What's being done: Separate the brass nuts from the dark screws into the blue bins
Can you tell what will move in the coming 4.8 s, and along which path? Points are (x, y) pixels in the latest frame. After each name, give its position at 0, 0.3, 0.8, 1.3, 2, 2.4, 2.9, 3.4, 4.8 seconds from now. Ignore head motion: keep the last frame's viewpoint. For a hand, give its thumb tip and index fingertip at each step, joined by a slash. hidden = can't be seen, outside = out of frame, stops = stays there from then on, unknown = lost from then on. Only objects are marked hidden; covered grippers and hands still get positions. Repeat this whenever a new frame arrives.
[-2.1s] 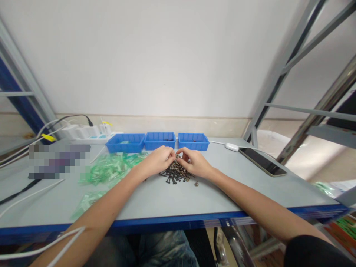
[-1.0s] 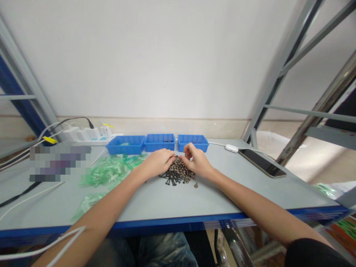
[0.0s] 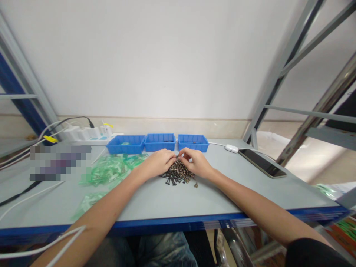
left hand: (176, 159)/(174, 163) (175, 158)/(174, 162) (175, 157)/(174, 161) (174, 156)/(174, 159) (175, 154)/(173, 160) (175, 154)/(175, 156) (176, 154)/(175, 159) (176, 154)/(176, 157) (110, 197)/(116, 190)
right hand: (181, 158)/(179, 158) (180, 158)/(179, 159) (181, 157)/(180, 157) (180, 157)/(179, 154) (180, 157)/(179, 155) (181, 156)/(180, 152) (181, 156)/(181, 153) (181, 154)/(179, 157) (169, 151)/(170, 149)

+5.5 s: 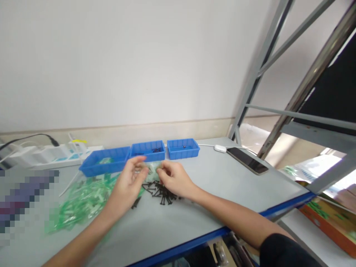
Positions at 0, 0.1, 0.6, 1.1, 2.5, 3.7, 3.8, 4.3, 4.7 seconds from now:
small green plastic bag: hidden hidden hidden hidden (114, 224) (164, 175) (168, 172) (159, 190) (150, 166)
left hand: (148, 165)/(148, 158) (149, 170)/(150, 166) (149, 176)/(155, 183) (150, 170)/(151, 161) (139, 166)/(140, 163) (153, 175)/(157, 181) (153, 174)/(160, 178) (158, 178)/(164, 190) (149, 166)/(147, 158)
right hand: (159, 170)/(162, 177) (158, 169)/(158, 175) (158, 167)/(163, 165) (166, 168)/(161, 165) outside/(109, 237) (174, 166)/(160, 159) (178, 160)/(166, 155) (165, 178)/(156, 179) (161, 176)/(156, 178)

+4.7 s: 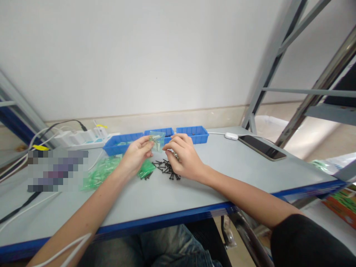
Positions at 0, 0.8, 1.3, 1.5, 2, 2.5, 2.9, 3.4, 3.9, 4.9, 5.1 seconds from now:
small green plastic bag: (157, 140) (164, 144) (161, 148) (160, 149) (164, 146) (160, 147) (124, 142) (121, 143) stops
left hand: (157, 143)/(156, 138) (158, 150)/(160, 148) (155, 138)/(161, 154) (161, 148)/(158, 151) (164, 157)/(166, 156) (158, 148)/(154, 154) (116, 134)/(119, 136) (154, 152)/(155, 148) (159, 154)/(160, 153) (162, 162)/(160, 165) (161, 160)/(160, 161)
right hand: (168, 151)/(163, 152) (167, 144)/(173, 144) (169, 149)/(167, 150) (166, 158)/(160, 159) (166, 142)/(167, 151) (166, 152)/(158, 148) (170, 152)/(168, 153) (191, 153)/(187, 155) (179, 148)/(176, 147) (164, 161)/(164, 162) (166, 158)/(163, 158)

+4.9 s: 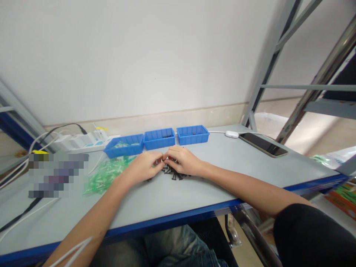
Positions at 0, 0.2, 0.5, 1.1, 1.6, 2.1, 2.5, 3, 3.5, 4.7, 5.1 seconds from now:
brass nut: (166, 158) (167, 157) (166, 156) (166, 155) (166, 155) (167, 154) (167, 153) (174, 139) (194, 131) hidden hidden
left hand: (164, 163)/(162, 165) (163, 161)/(162, 162) (163, 158)/(162, 159) (162, 158)/(162, 158) (164, 158)/(163, 158) (163, 158)/(164, 157) (163, 156)/(163, 159) (165, 158)/(166, 158) (168, 168)/(169, 168) (168, 158)/(168, 161) (171, 156)/(172, 157)
right hand: (166, 162)/(166, 163) (168, 159)/(165, 159) (167, 156)/(166, 157) (166, 158)/(166, 157) (168, 156)/(167, 157) (167, 155)/(167, 158) (167, 157)/(165, 154) (176, 140)/(176, 141) (193, 131)/(193, 132) (172, 155)/(170, 157) (178, 149)/(174, 149)

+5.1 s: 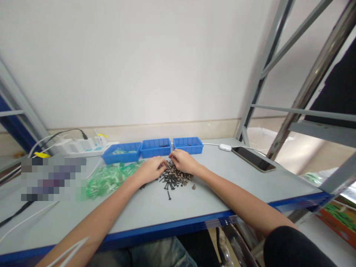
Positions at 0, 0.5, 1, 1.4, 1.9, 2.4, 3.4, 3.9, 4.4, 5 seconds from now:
left hand: (166, 165)/(167, 166) (164, 163)/(168, 159) (158, 165)/(163, 166) (160, 165)/(163, 166) (163, 161)/(166, 162) (164, 160)/(165, 158) (164, 160)/(165, 160) stops
right hand: (173, 158)/(169, 159) (170, 161)/(168, 163) (169, 164)/(168, 166) (168, 165)/(168, 166) (169, 161)/(166, 161) stops

